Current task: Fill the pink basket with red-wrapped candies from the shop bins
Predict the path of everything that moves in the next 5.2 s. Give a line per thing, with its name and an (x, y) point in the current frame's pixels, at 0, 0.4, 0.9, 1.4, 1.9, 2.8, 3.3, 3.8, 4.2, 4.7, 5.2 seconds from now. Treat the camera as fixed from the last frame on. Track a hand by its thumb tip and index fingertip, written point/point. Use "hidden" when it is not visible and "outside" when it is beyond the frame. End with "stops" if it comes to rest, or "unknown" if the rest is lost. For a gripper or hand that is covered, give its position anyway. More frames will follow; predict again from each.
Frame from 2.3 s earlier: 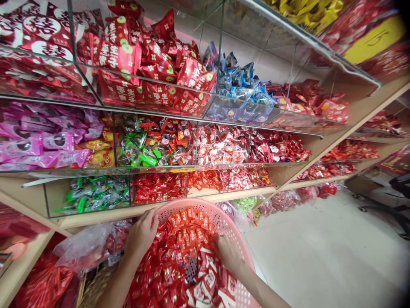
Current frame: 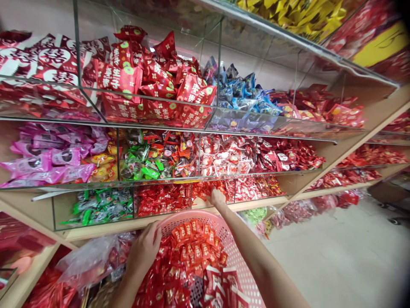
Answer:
red-wrapped candy: (211, 193) (217, 197) (225, 245) (220, 240) (222, 241) (221, 237) (218, 241) (218, 241) (218, 241) (218, 241) hidden
red-wrapped candy: hidden hidden hidden hidden hidden hidden hidden hidden (206, 195) (221, 207) (228, 257)
right hand: (207, 197)/(213, 191) (215, 199)/(219, 196) (226, 247)/(229, 251) (220, 240)/(223, 245) (223, 241)/(223, 250) (221, 237)/(223, 245) (210, 200)/(211, 194) unknown

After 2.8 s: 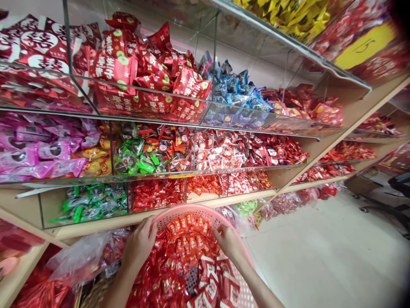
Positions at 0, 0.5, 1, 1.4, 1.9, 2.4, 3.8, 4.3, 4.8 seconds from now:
red-wrapped candy: hidden hidden hidden (200, 190) (215, 200) (220, 246) hidden (220, 245) (222, 245)
right hand: (214, 228)/(217, 236) (204, 195)/(204, 189) unknown

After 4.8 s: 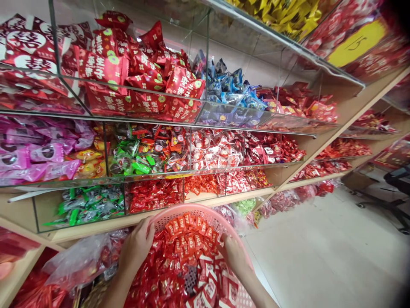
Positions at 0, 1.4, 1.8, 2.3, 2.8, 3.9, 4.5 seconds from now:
red-wrapped candy: hidden hidden (219, 196) (224, 239) (213, 230) (215, 236) (215, 236)

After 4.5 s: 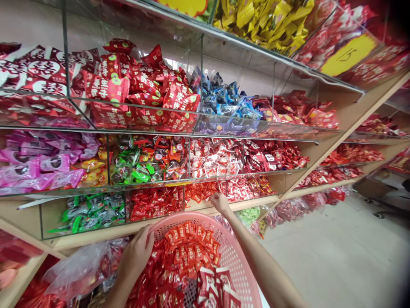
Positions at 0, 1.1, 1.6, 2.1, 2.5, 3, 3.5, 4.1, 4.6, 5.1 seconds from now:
pink plastic basket: (190, 270) (190, 266) (189, 259) (191, 259) (191, 260) (192, 262) (194, 265) (191, 262) stops

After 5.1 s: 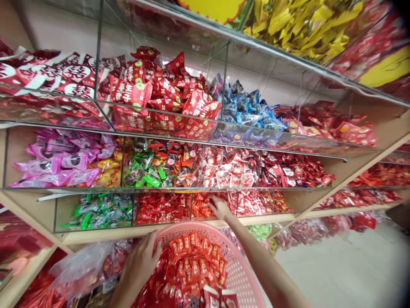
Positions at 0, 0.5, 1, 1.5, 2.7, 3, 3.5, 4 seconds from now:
pink plastic basket: (195, 277) (195, 279) (194, 280) (193, 282) (189, 298) stops
red-wrapped candy: hidden hidden hidden (202, 205) (195, 270) (193, 275) (192, 281) (192, 283)
left hand: (157, 243)/(160, 232) (157, 244)/(159, 232) (157, 243)/(159, 233) (157, 243)/(160, 233) (188, 265)/(187, 273) (186, 268)/(186, 277) (187, 272)/(188, 276) (187, 272)/(190, 272)
right hand: (209, 203)/(208, 197) (206, 207)/(204, 203) (203, 202)/(200, 196) (201, 203)/(201, 202) (199, 279)/(201, 267) (198, 282)/(200, 296) (200, 280)/(198, 287) (200, 286)/(199, 299)

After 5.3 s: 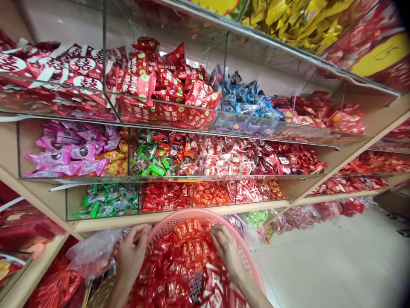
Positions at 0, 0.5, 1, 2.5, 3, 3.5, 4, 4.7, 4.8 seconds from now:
red-wrapped candy: hidden hidden hidden (220, 214) (229, 250) (223, 245) (220, 240) (222, 245) (222, 245)
right hand: (215, 235)/(210, 237) (209, 232)/(206, 236) (206, 231)/(204, 231) (228, 217)/(228, 220) (232, 253)/(232, 255) (232, 258)/(223, 255) (219, 245)/(223, 244) (221, 212)/(225, 215) (223, 204)/(225, 205)

